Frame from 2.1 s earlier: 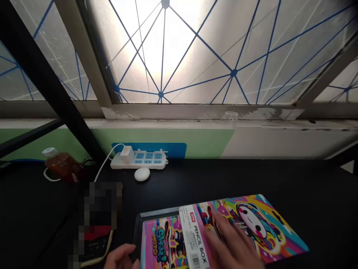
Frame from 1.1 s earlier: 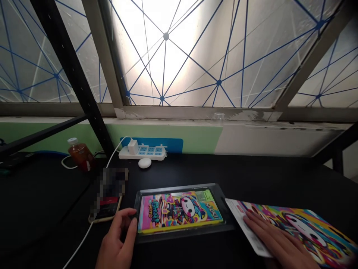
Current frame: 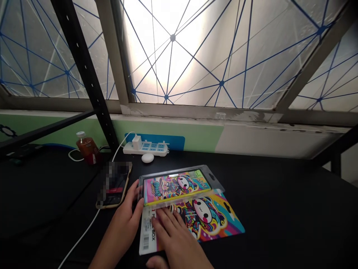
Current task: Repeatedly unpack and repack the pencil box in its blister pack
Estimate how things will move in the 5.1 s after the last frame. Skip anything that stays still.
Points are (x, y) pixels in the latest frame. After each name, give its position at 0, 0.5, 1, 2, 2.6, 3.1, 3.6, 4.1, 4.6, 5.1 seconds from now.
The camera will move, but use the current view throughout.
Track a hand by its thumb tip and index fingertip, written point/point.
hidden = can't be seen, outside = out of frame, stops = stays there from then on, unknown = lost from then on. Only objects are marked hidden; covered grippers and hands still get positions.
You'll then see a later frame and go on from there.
colorful printed backing card: (193, 222) (193, 205) stops
green cartoon pencil box: (176, 186) (181, 183) (182, 184) (179, 175) (187, 231) (190, 223) (201, 236) (199, 234) (200, 221) (197, 225)
left hand: (140, 195)/(138, 180) (195, 198)/(181, 171) (182, 213)/(189, 182) (165, 177)/(170, 167) unknown
right hand: (147, 264)/(151, 222) (200, 186)/(197, 181) (202, 188)/(197, 176) (204, 176)/(197, 169) (235, 251)/(223, 241) (226, 245)/(218, 213) (236, 205)/(231, 212) outside/(239, 226) (242, 222)/(237, 225) (195, 215)/(192, 204)

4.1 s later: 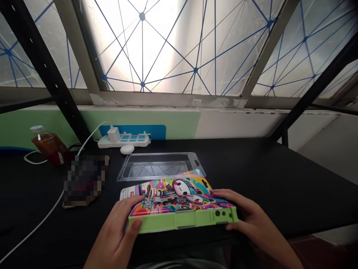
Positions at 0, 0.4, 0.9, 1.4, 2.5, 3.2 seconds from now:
green cartoon pencil box: (180, 209) (182, 200) (178, 202) (180, 202) (178, 205) (177, 200)
left hand: (137, 214)/(142, 198) (149, 219)/(145, 193) (145, 219)/(139, 190) (145, 219)/(134, 181) (145, 248)/(138, 190) (142, 222)/(139, 190)
right hand: (225, 225)/(215, 195) (216, 190)/(214, 195) (176, 192)/(173, 184) (180, 187)/(173, 184) unknown

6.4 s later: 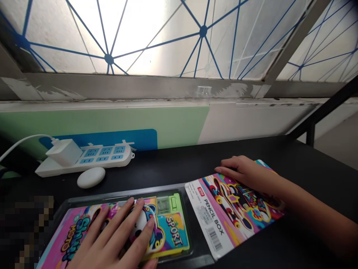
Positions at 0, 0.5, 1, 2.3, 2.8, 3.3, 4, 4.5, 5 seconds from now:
colorful printed backing card: (238, 207) (226, 216) (232, 211) (203, 217) (187, 201) (185, 222) (177, 195) (179, 192) (176, 210)
green cartoon pencil box: hidden (116, 239) (158, 248) hidden (177, 182) (171, 198) (177, 210) (182, 215) hidden
clear plastic blister tray: hidden (125, 238) (151, 266) hidden (176, 181) (176, 201) (179, 208) (184, 215) hidden
right hand: (214, 169)/(232, 178) (205, 173)/(222, 186) (209, 173)/(226, 183) unknown

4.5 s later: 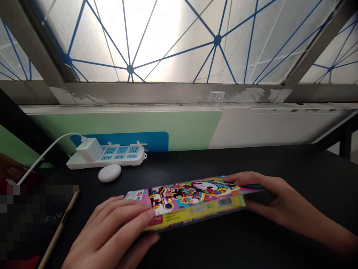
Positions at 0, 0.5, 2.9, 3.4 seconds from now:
colorful printed backing card: (190, 194) (186, 210) (202, 248) outside
green cartoon pencil box: (193, 217) hidden (174, 196) (172, 202)
clear plastic blister tray: (196, 217) hidden (179, 192) (171, 197)
left hand: (143, 225)/(152, 216) (161, 249)/(161, 199) (144, 221)/(158, 200) (149, 224)/(158, 202)
right hand: (240, 201)/(234, 186) (227, 246)/(205, 200) outside/(139, 268) (192, 210)/(190, 208)

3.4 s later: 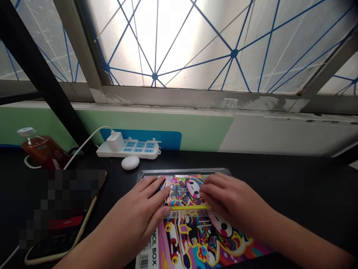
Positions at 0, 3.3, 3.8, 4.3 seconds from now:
green cartoon pencil box: (185, 191) outside outside (199, 247)
right hand: (203, 198)/(200, 199) outside/(204, 260) unknown

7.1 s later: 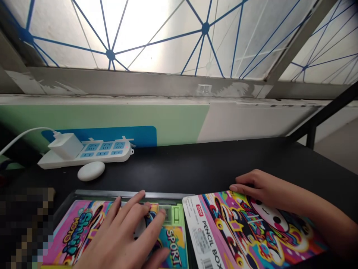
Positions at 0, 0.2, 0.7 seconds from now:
colorful printed backing card: (252, 230) (252, 228) (251, 219)
green cartoon pencil box: (116, 238) (117, 243) (115, 253)
clear plastic blister tray: (124, 234) (125, 239) (125, 255)
right hand: (228, 191)/(250, 197) (230, 187)/(252, 193) (235, 175)/(251, 185)

